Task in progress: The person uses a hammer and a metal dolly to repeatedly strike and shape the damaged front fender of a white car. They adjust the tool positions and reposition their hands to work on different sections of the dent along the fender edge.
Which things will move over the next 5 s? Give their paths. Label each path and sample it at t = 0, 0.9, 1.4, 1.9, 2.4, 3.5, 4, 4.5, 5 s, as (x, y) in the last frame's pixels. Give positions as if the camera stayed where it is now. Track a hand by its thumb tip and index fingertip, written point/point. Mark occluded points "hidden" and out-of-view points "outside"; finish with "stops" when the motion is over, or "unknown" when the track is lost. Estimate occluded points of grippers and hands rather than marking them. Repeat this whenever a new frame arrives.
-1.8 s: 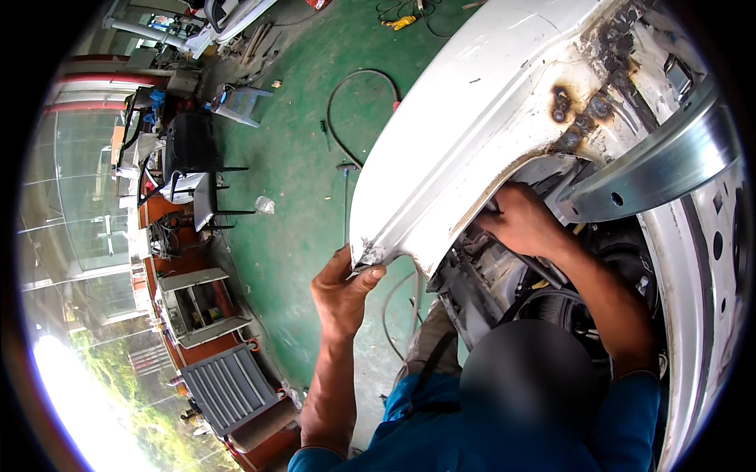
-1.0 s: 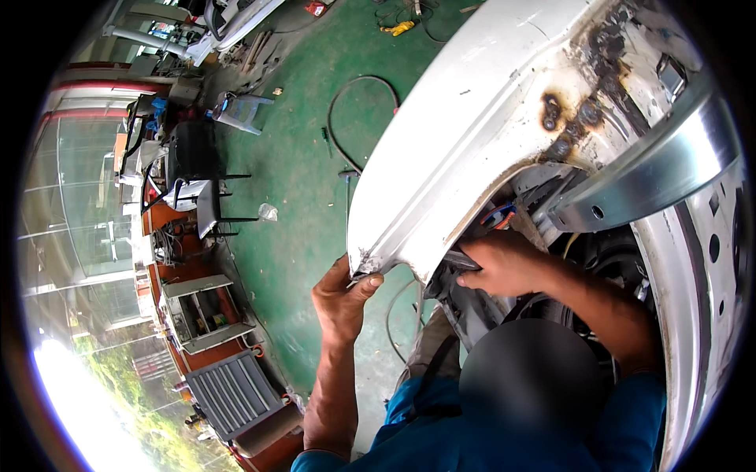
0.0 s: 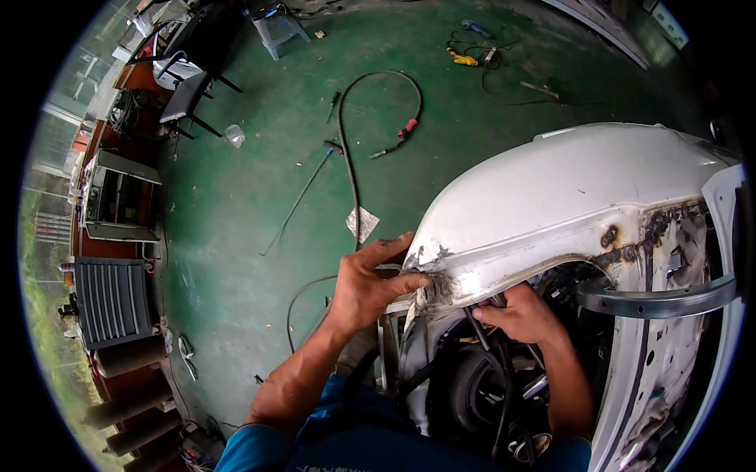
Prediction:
metal body hammer: (497, 301) (494, 301) (498, 302) (490, 296) (505, 284) (499, 352) (417, 421) (365, 395) (372, 326)
left hand: (426, 281)/(412, 236) (423, 280)/(412, 237) (424, 283)/(412, 238) (419, 282)/(406, 236) (411, 281)/(397, 237) (415, 268)/(411, 235) (407, 215)/(418, 228) (424, 250)/(468, 210) (451, 269)/(456, 259)
right hand: (475, 311)/(476, 298) (476, 314)/(470, 288) (481, 307)/(484, 290) (472, 300)/(474, 272) (488, 281)/(494, 270) (481, 356)/(478, 358) (399, 423)/(398, 423) (348, 398)/(350, 401) (356, 320)/(346, 313)

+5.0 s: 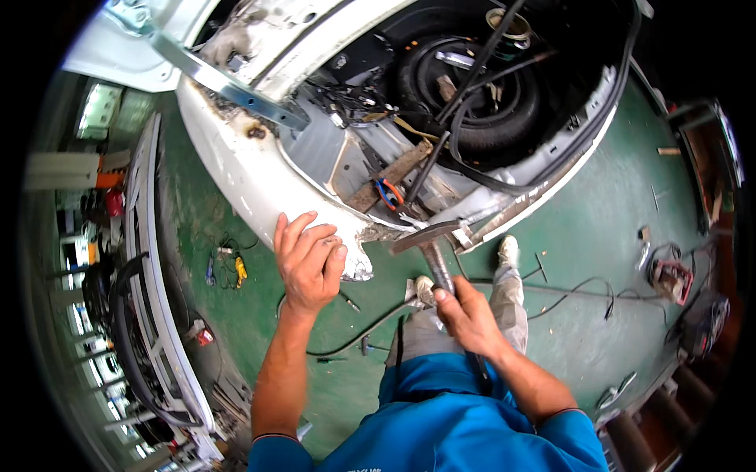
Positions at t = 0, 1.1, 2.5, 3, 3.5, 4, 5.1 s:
metal body hammer: (441, 274) (413, 282) (419, 289) (410, 286) (408, 288) (425, 289) (451, 315)
left hand: (341, 248)/(337, 245) (336, 256)/(337, 250) (335, 254)/(337, 252) (331, 255)/(333, 249) (332, 257)/(333, 252) (318, 257)/(322, 235) (314, 273)/(306, 268)
right hand: (437, 292)/(442, 300) (404, 294)/(422, 301) (407, 309)/(426, 305) (403, 307)/(422, 304) (404, 311)/(426, 305) (418, 308)/(433, 305) (460, 328)/(469, 320)

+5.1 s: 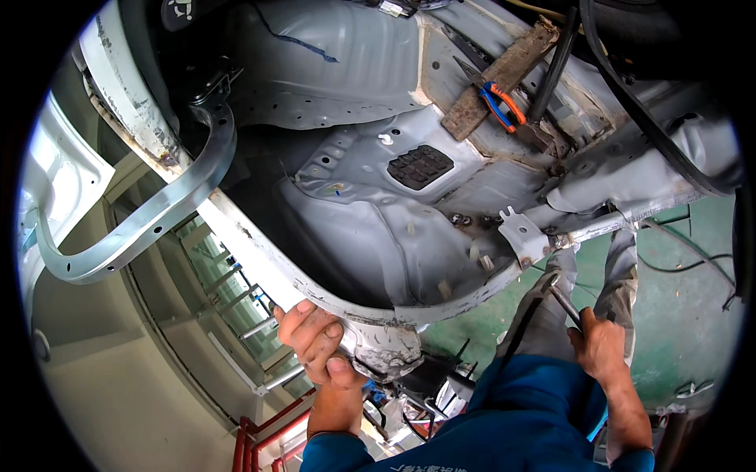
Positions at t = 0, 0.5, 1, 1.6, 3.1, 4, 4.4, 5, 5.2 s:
metal body hammer: (571, 312) (583, 305) (581, 319) (519, 388) (496, 368) (554, 408) (534, 443) (426, 466) (411, 445)
left hand: (335, 366)/(339, 331) (333, 363)/(329, 332) (341, 354)/(353, 314) (337, 328)/(338, 299) (327, 328)/(325, 303) (350, 329)/(308, 283) (437, 370)/(395, 347) (398, 370)/(369, 343) (396, 357)/(364, 331)
right hand: (574, 334)/(588, 328) (588, 329)/(600, 320) (590, 341)/(602, 332) (499, 416)/(521, 357) (468, 392)/(491, 330) (525, 414)/(565, 359) (509, 446)/(549, 408) (417, 450)/(433, 438) (409, 429)/(400, 408)

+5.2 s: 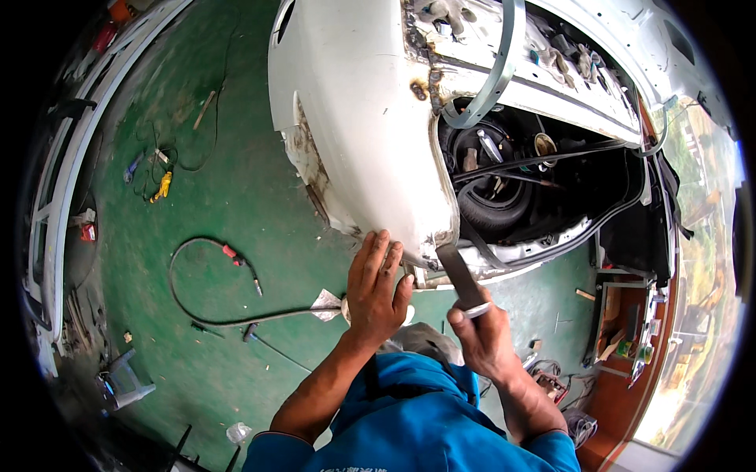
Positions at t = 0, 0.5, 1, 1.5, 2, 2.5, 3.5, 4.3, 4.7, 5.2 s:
metal body hammer: (472, 302) (414, 280) (402, 280) (409, 289) (473, 318) (472, 332) (464, 334) (512, 242) (465, 211) (431, 202)
left hand: (407, 275)/(399, 245) (405, 281)/(389, 251) (407, 282)/(389, 252) (401, 280)/(385, 248) (411, 272)/(409, 232) (423, 312)/(435, 283) (424, 275)/(428, 275) (415, 268)/(372, 244) (413, 274)/(372, 246) (424, 269)/(378, 244)
right hand: (447, 315)/(457, 279) (414, 306)/(424, 278) (405, 299)/(419, 283) (408, 303)/(425, 298) (458, 332)/(466, 327) (462, 343)/(472, 341) (460, 350)/(468, 339) (510, 244)/(507, 247) (476, 225)/(474, 223) (440, 210)/(435, 197)

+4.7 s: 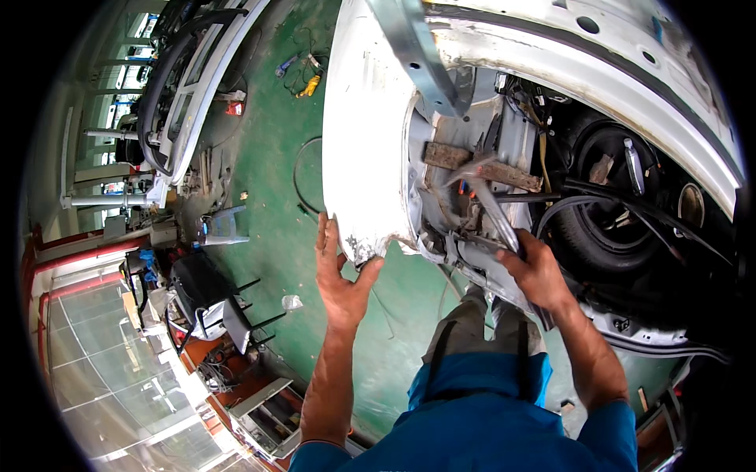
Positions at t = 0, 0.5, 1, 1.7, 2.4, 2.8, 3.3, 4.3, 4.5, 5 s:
metal body hammer: (503, 229) (447, 198) (450, 206) (469, 205) (477, 189) (480, 185) (478, 193) (483, 204) (482, 206) (479, 215)
left hand: (377, 262)/(331, 219) (389, 264)/(335, 220) (437, 309)/(392, 280) (428, 196)/(441, 184) (414, 175)/(422, 170) (418, 174)/(426, 168) (414, 179)/(424, 172) (429, 179)/(441, 174) (429, 189)/(436, 182) (447, 199)/(452, 186)
right hand: (502, 254)/(510, 249) (450, 213)/(458, 195) (470, 217)/(459, 205) (508, 210)/(502, 192) (509, 187)/(503, 172) (513, 187)/(504, 170) (520, 193)/(511, 177) (521, 210)/(518, 193) (513, 210)/(510, 193) (511, 225)/(509, 205)

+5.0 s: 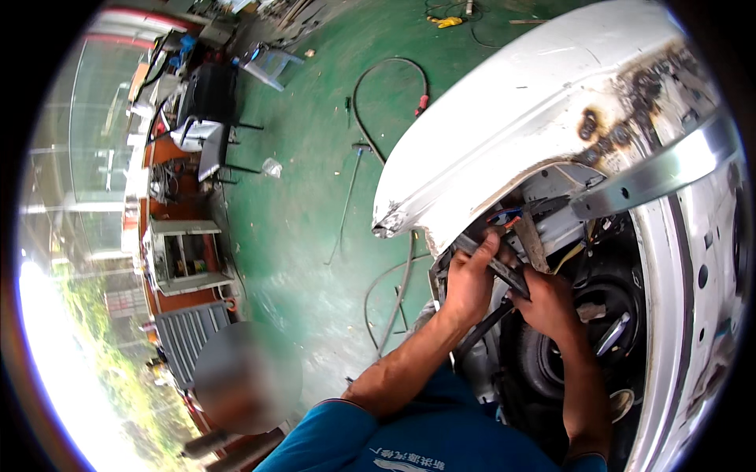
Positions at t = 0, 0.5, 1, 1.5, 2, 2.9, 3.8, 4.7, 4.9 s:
metal body hammer: (499, 268) (509, 242) (511, 244) (506, 246) (508, 248) (503, 253) (531, 229) (491, 251) (502, 245)
left hand: (494, 237)/(504, 229) (400, 243)/(382, 210) stops
right hand: (510, 295)/(523, 281) (499, 261)/(504, 246) (492, 253)/(502, 236) (488, 253)/(500, 236) (491, 249)/(501, 237) (496, 251)/(497, 237) (511, 228)/(518, 222) (472, 254)/(478, 238) (488, 248)/(489, 234)

